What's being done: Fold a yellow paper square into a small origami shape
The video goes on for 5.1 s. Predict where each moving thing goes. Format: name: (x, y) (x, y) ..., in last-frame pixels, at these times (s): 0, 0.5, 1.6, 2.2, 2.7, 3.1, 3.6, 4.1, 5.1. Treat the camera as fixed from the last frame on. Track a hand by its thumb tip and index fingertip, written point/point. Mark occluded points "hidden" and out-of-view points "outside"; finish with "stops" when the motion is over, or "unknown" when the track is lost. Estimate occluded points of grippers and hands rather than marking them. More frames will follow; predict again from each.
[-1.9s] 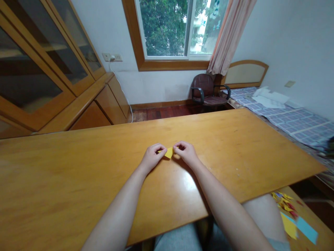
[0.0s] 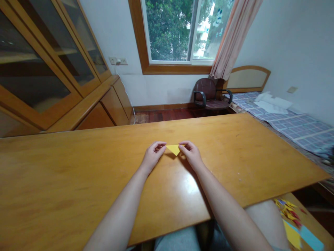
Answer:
left hand: (165, 148)/(166, 146) (172, 156)/(172, 146) (172, 155)/(172, 150) (170, 153)/(170, 155) (167, 148)/(167, 150) (167, 147)/(167, 149) (167, 148)/(168, 150) (174, 159)/(174, 147) (166, 149)/(166, 142)
right hand: (180, 147)/(180, 145) (179, 147)/(179, 147) (179, 147)/(179, 142) (176, 151)/(175, 147) (182, 145)/(182, 143) (177, 149)/(175, 151) (176, 151)/(174, 152) (177, 151)/(177, 153) (176, 151)/(175, 146)

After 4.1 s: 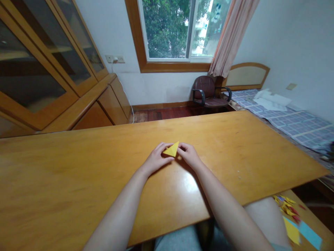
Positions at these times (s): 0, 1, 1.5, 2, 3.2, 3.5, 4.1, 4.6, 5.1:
yellow origami paper square: (173, 149) (167, 149) (166, 148) (171, 145) (171, 145) (173, 146) (172, 145) (171, 147) (171, 148)
left hand: (173, 158)/(173, 146) (165, 147)/(165, 141) (164, 146)/(163, 142) (166, 146)/(167, 147) (167, 147)/(166, 141) (170, 153)/(169, 142) (165, 146)/(167, 141) (168, 149)/(168, 147) (168, 149)/(168, 148)
right hand: (176, 149)/(176, 152) (175, 150)/(174, 144) (171, 156)/(171, 151) (177, 147)/(176, 148) (177, 147)/(177, 143) (177, 146)/(178, 142) (175, 150)/(175, 140) (173, 151)/(172, 145) (173, 150)/(173, 147)

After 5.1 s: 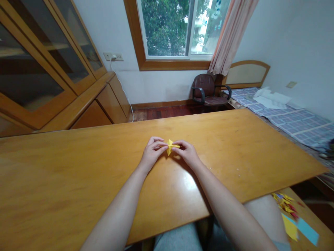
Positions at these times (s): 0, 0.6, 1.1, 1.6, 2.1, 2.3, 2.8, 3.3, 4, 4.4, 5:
left hand: (167, 148)/(167, 147) (167, 148)/(167, 148) (168, 148)/(168, 149) (168, 149)/(168, 150) (167, 149)/(168, 149) (167, 149)/(168, 149) (168, 149)/(168, 150) (167, 150)/(169, 150) (168, 149)/(169, 150) (171, 154)/(171, 147) (167, 149)/(167, 144)

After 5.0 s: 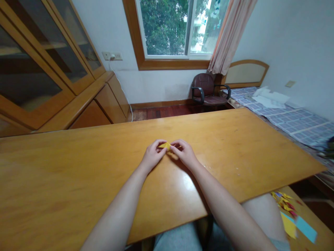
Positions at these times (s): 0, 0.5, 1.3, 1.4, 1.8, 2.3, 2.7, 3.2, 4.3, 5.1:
left hand: (167, 148)/(166, 143) (165, 146)/(164, 142) (165, 145)/(163, 147) (164, 145)/(163, 148) (165, 146)/(163, 150) (171, 152)/(166, 145) (166, 146)/(167, 147) (168, 148)/(168, 147) (165, 144)/(164, 148) (166, 146)/(165, 150)
right hand: (171, 147)/(171, 147) (171, 148)/(171, 149) (169, 150)/(171, 147) (169, 151)/(171, 147) (172, 148)/(171, 147) (173, 147)/(173, 148) (172, 148)/(171, 150) (172, 149)/(172, 152) (174, 146)/(176, 152) (175, 144)/(176, 146)

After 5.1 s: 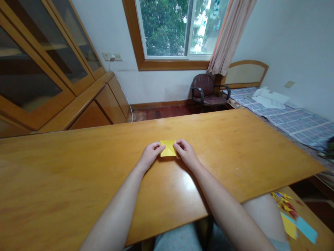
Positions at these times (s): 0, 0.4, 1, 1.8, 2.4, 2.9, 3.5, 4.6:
left hand: (166, 147)/(165, 151) (164, 145)/(163, 140) (160, 147)/(165, 145) (166, 148)/(166, 150) (166, 148)/(164, 150) (166, 149)/(163, 149) (166, 148)/(165, 143) (166, 149)/(166, 145)

